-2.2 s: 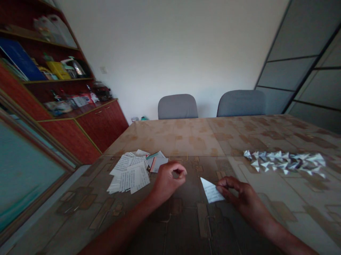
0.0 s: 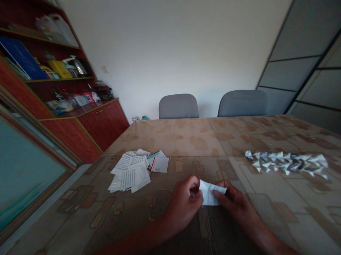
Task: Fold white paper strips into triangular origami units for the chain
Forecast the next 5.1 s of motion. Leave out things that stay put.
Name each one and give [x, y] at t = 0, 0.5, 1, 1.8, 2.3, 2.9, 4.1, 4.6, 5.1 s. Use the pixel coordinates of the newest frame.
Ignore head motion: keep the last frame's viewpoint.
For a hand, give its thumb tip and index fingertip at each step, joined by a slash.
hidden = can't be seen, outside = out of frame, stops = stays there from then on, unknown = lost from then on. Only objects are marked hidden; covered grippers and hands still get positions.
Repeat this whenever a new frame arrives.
white printed origami paper: [210, 193] [211, 198] [215, 211] [213, 212] [208, 196] [217, 190] [211, 194] [211, 195] [211, 198]
left hand: [201, 195]/[202, 196] [199, 200]/[206, 198] [203, 204]/[213, 209] [204, 202]/[208, 205] [197, 193]/[201, 197] [190, 183]/[193, 186] [203, 189]/[201, 190] [204, 186]/[203, 191] [204, 189]/[205, 193]
right hand: [213, 189]/[215, 196] [217, 192]/[217, 190] [212, 196]/[215, 203] [215, 200]/[215, 205] [226, 181]/[223, 183] [221, 182]/[226, 189] [217, 188]/[218, 195] [216, 190]/[217, 198] [215, 192]/[215, 199]

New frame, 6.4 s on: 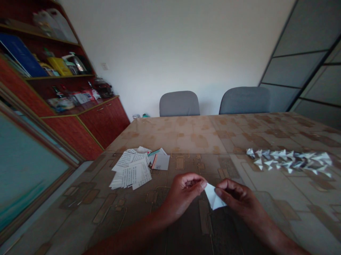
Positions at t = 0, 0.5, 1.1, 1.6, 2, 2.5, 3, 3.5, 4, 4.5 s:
white printed origami paper: [214, 198] [212, 197] [218, 193] [216, 198] [209, 192] [210, 192] [209, 193] [212, 194] [209, 187] [212, 193]
left hand: [207, 183]/[208, 188] [202, 192]/[207, 194] [212, 195]/[211, 181] [211, 193]/[212, 183] [205, 181]/[201, 184] [208, 187]/[205, 186] [203, 189]/[202, 180] [211, 200]/[208, 194] [203, 185]/[201, 180] [206, 194]/[208, 191]
right hand: [216, 188]/[218, 199] [216, 194]/[217, 201] [220, 182]/[221, 194] [216, 187]/[217, 197] [220, 185]/[213, 181] [217, 189]/[215, 181] [218, 190]/[216, 196] [218, 190]/[214, 195] [216, 186]/[217, 180] [216, 191]/[216, 178]

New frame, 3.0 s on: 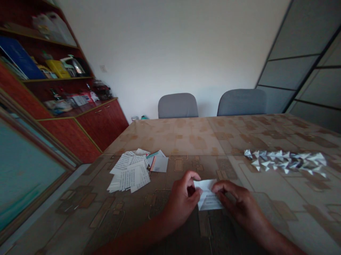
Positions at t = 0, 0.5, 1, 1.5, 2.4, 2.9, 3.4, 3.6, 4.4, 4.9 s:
left hand: [201, 191]/[200, 182] [210, 202]/[207, 196] [202, 187]/[200, 182] [204, 196]/[207, 192] [209, 209]/[206, 213] [202, 200]/[198, 200] [218, 248]/[209, 206] outside/[209, 207] [217, 254]/[208, 208] [216, 253]/[208, 207]
right hand: [216, 192]/[215, 198] [216, 192]/[212, 197] [215, 188]/[215, 181] [214, 193]/[214, 179] [217, 204]/[215, 210] [213, 194]/[217, 199] [213, 193]/[216, 198] [213, 194]/[217, 197] [214, 194]/[217, 197] [220, 188]/[221, 192]

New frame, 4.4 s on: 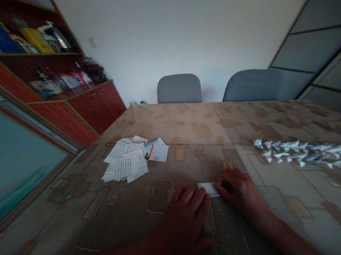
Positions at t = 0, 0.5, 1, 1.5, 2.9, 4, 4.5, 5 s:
white printed origami paper: [209, 189] [212, 187] [211, 188] [210, 188] [211, 188] [216, 195] [215, 200] [213, 194]
left hand: [221, 249]/[211, 200] [219, 247]/[211, 198] [218, 244]/[211, 199] [215, 244]/[209, 200] [203, 189]/[203, 193] [207, 190]/[210, 189] [204, 194]/[208, 200] [201, 187]/[201, 192]
right hand: [217, 185]/[221, 188] [225, 179]/[226, 183] [219, 188]/[219, 178] [219, 188]/[217, 172] [220, 189]/[220, 195] [225, 187]/[226, 196] [220, 193]/[218, 197] [232, 180]/[232, 184]

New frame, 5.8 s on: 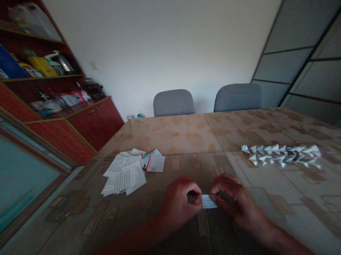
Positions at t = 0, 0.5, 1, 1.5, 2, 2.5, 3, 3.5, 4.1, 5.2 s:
white printed origami paper: [208, 201] [212, 193] [209, 193] [210, 189] [209, 198] [209, 197] [205, 193] stops
left hand: [196, 197]/[201, 200] [206, 204]/[204, 174] [204, 195]/[206, 188] [200, 191]/[200, 179] [204, 202]/[202, 203] [206, 211]/[201, 206] [198, 197]/[198, 194] [218, 238]/[211, 208] [214, 245]/[210, 210] [215, 249]/[214, 213]
right hand: [211, 193]/[214, 202] [216, 185]/[220, 193] [214, 187]/[211, 191] [217, 187]/[217, 189] [222, 196]/[210, 197] [218, 199]/[212, 202] [211, 188]/[214, 192] [211, 189]/[213, 191] [211, 189]/[213, 193] [211, 186]/[212, 187]

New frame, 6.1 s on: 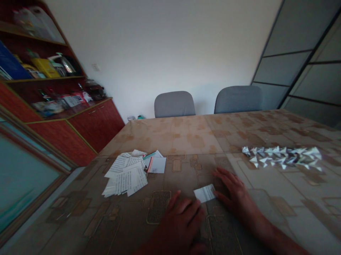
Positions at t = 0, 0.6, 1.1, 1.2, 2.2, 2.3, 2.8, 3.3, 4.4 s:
left hand: [208, 249]/[207, 212] [207, 215]/[207, 206] [221, 247]/[210, 207] [221, 247]/[210, 205] [218, 242]/[212, 204] [218, 241]/[211, 205] [218, 245]/[210, 206] [207, 205]/[205, 201] [197, 193]/[202, 196]
right hand: [218, 190]/[212, 176] [217, 189]/[213, 188] [216, 193]/[217, 191] [215, 192]/[217, 193] [214, 188]/[216, 191] [215, 187]/[215, 189] [217, 191]/[214, 180] [215, 196]/[208, 192] [218, 190]/[217, 194]

